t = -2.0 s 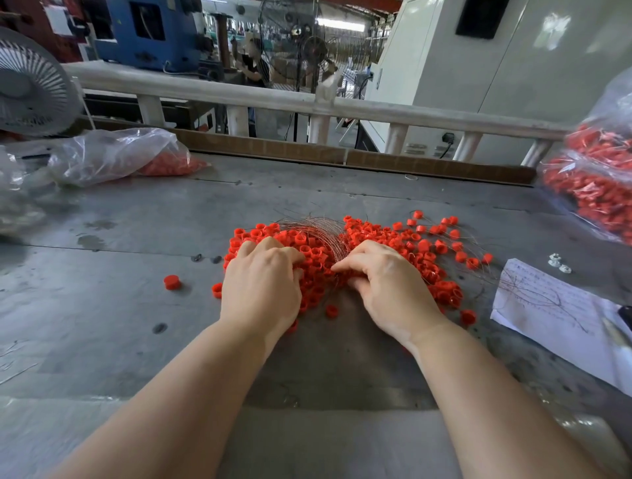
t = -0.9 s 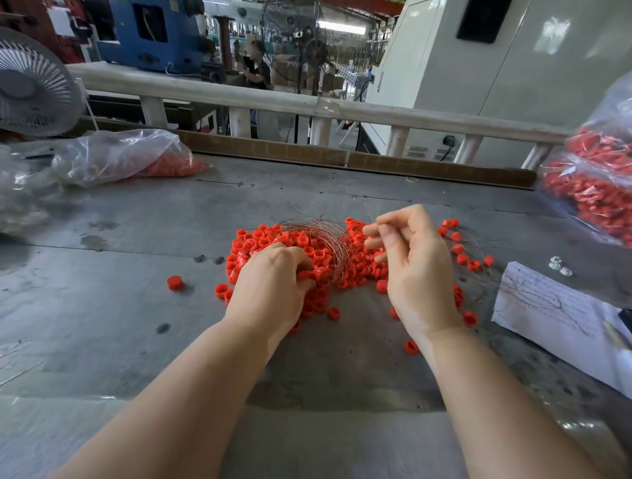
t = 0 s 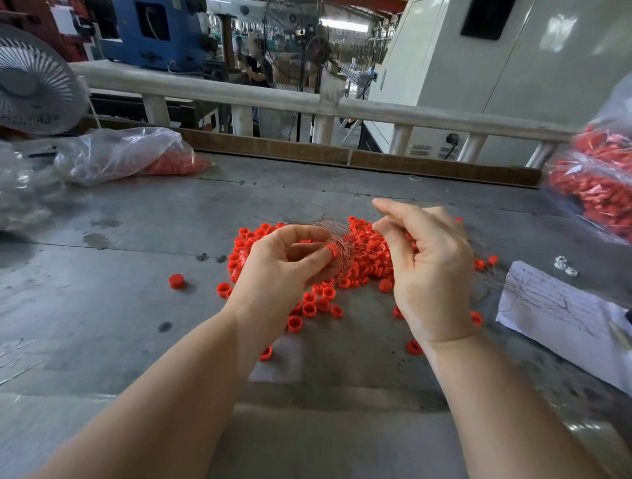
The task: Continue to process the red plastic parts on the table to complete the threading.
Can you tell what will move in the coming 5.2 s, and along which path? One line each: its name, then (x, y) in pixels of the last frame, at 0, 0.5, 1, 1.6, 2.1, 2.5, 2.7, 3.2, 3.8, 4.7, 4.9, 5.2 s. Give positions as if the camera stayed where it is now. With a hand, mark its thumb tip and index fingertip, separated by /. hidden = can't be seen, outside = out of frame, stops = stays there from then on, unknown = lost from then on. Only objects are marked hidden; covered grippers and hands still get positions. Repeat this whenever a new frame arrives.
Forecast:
red plastic cap: (333, 250) (339, 230) (340, 232) (339, 237) (341, 231) (346, 234) (345, 235) (342, 236) (333, 234) (336, 229) stops
thin metal wire: (378, 219) (360, 227) (357, 228) (356, 228) (357, 226) (355, 232) (355, 233) (352, 241) (351, 238) (349, 236) stops
left hand: (330, 250)/(332, 236) (335, 237)/(343, 228) (337, 241)/(345, 224) (339, 243)/(350, 226) (335, 240)/(347, 223) (339, 246)/(353, 226) (340, 244)/(349, 226) (334, 241)/(345, 226) (327, 235)/(334, 228) (334, 242)/(340, 222) (334, 243)/(343, 220) (336, 238)/(348, 218)
right hand: (382, 220)/(380, 202) (365, 223)/(362, 224) (363, 225)/(358, 224) (365, 225)/(359, 225) (365, 225)/(359, 224) (359, 229)/(351, 228) (359, 232)/(346, 226) (355, 234)/(343, 225) (358, 231)/(354, 231) (350, 233)/(348, 231) stops

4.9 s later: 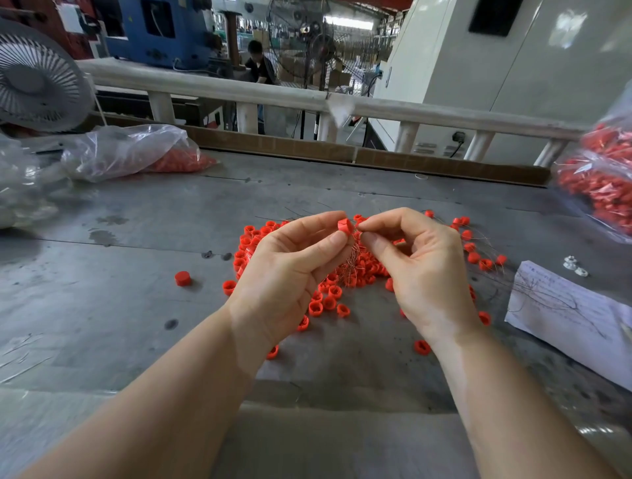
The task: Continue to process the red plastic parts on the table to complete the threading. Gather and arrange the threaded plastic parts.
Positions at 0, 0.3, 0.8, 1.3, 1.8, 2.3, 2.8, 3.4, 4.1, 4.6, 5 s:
thin metal wire: (357, 233) (358, 231) (362, 221) (364, 220) (361, 228) (361, 232) (359, 233) (363, 230) (364, 228) (360, 239) (355, 240)
left hand: (342, 241)/(351, 218) (344, 236)/(356, 216) (340, 233)/(351, 212) (339, 234)/(353, 205) (342, 240)/(355, 212) (345, 238)/(357, 214) (338, 230)/(353, 215) (343, 239)/(356, 217) (343, 234)/(362, 211) (342, 233)/(361, 218) (334, 231)/(352, 217)
right hand: (356, 230)/(356, 228) (358, 227)/(358, 225) (363, 222)/(365, 221) (368, 220)/(368, 218) (363, 226)/(363, 226) (362, 233)/(359, 231) (363, 234)/(358, 234) (361, 231)/(361, 228) (363, 241)/(366, 225) (356, 248)/(357, 241) (336, 251)/(340, 245)

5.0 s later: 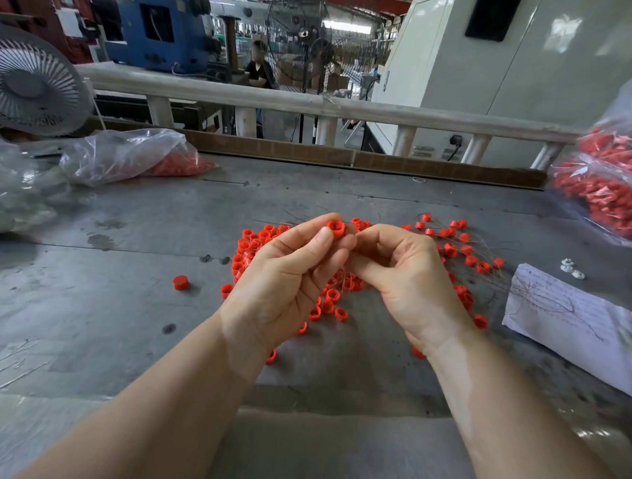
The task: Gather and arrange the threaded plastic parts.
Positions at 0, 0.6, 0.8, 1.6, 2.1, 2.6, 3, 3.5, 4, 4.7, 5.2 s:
thin metal wire: (351, 244) (355, 243) (357, 243) (360, 236) stops
right hand: (332, 255)/(336, 249) (340, 245)/(341, 241) (343, 243)/(343, 242) (355, 242)/(350, 236) (353, 240)/(350, 236) (355, 243)/(350, 240) (352, 245)/(348, 242) (351, 244)/(346, 241) (350, 242)/(347, 241) (355, 242)/(350, 236) (359, 242)/(353, 237)

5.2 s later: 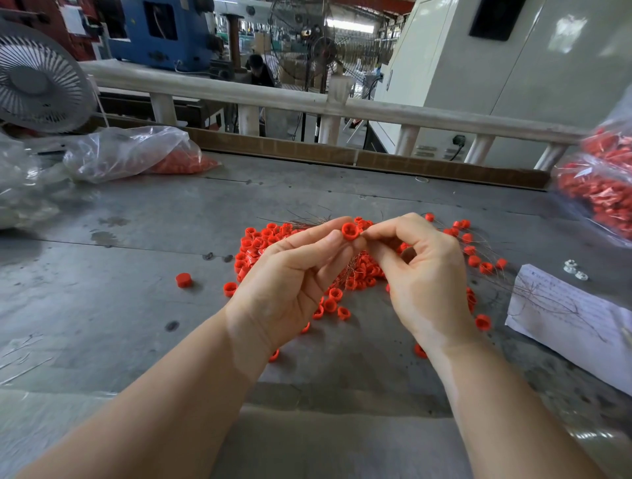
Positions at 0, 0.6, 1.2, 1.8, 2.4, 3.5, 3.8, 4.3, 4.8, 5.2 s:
red plastic cap: (350, 230) (352, 231) (344, 224) (345, 229) (346, 231) (348, 229) (348, 231) (338, 236) (337, 240) (340, 242)
thin metal wire: (361, 236) (363, 236) (358, 229) (358, 234) (359, 234) (364, 229) (363, 235) (352, 247) (350, 251) (353, 253)
left hand: (340, 239)/(358, 222) (342, 242)/(360, 220) (335, 234)/(353, 216) (337, 239)/(352, 218) (338, 241)/(354, 224) (342, 239)/(360, 220) (340, 239)/(359, 223) (334, 244)/(347, 233) stops
right hand: (363, 240)/(358, 235) (362, 240)/(356, 237) (361, 238)/(351, 227) (368, 237)/(357, 232) (369, 238)/(359, 232) (350, 238)/(367, 227) (347, 254)/(360, 240) (394, 257)/(391, 249) (395, 297)/(401, 294) (427, 280)/(416, 277)

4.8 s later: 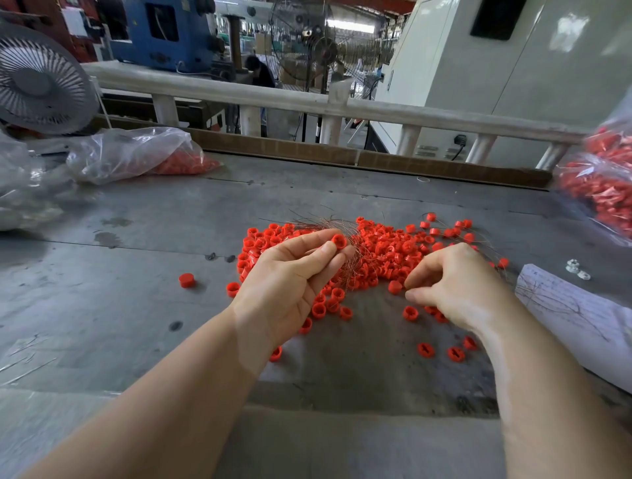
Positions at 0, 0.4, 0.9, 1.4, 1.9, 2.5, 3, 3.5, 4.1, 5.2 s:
red plastic cap: (339, 241) (341, 243) (343, 243) (347, 234) (349, 233) (354, 241) (352, 240) (354, 241) (353, 240) (349, 237)
red plastic plug insert: hidden hidden hidden hidden (401, 279) (372, 235) (365, 236) (369, 233) (388, 217) (364, 236)
left hand: (335, 248)/(347, 235) (337, 249)/(349, 236) (340, 250)/(347, 236) (342, 244)/(358, 223) (344, 241)/(360, 222) (349, 249)/(364, 232) (348, 248)/(363, 232) (349, 247)/(363, 232) (349, 246)/(365, 232) (346, 244)/(359, 230)
right hand: (396, 297)/(402, 294) (428, 281)/(417, 277) (407, 268)/(403, 271) (407, 269)/(394, 269) (402, 270)/(393, 270) (362, 243)/(369, 233) (358, 243)/(362, 235) (365, 238)/(367, 232) (396, 221)/(386, 217) (359, 240)/(360, 236)

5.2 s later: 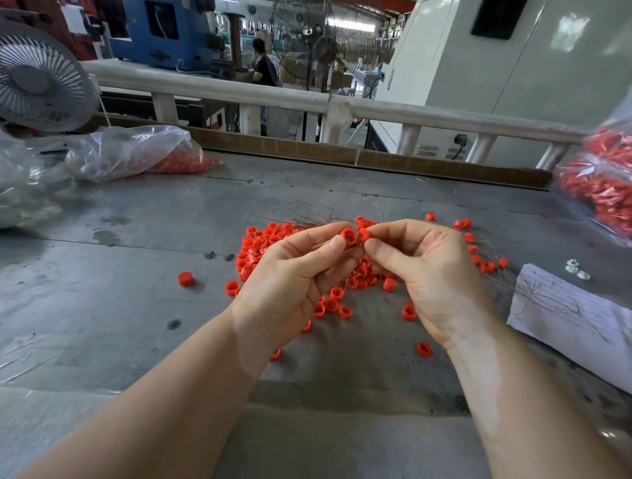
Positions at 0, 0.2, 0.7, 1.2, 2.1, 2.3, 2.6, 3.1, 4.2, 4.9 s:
red plastic cap: (349, 236) (350, 236) (351, 235) (349, 235) (351, 237) (350, 238) (351, 240) (352, 240) (354, 243) (362, 242)
red plastic plug insert: (364, 235) (368, 233) (376, 226) (372, 223) (357, 235) (356, 236) (356, 238) (357, 238) (357, 241) (365, 242)
left hand: (345, 243)/(359, 229) (346, 245)/(361, 229) (348, 241)/(360, 227) (344, 240)/(353, 228) (349, 243)/(357, 229) (350, 243)/(355, 229) (350, 245)/(357, 230) (352, 244)/(361, 232) (352, 250)/(359, 244) (349, 240)/(370, 243)
right hand: (359, 239)/(360, 235) (368, 241)/(365, 238) (383, 237)/(373, 226) (367, 226)/(371, 229) (364, 234)/(366, 238) (365, 236)/(366, 240) (365, 238)/(363, 240) (364, 240)/(361, 243) (359, 247)/(361, 249) (365, 246)/(372, 250)

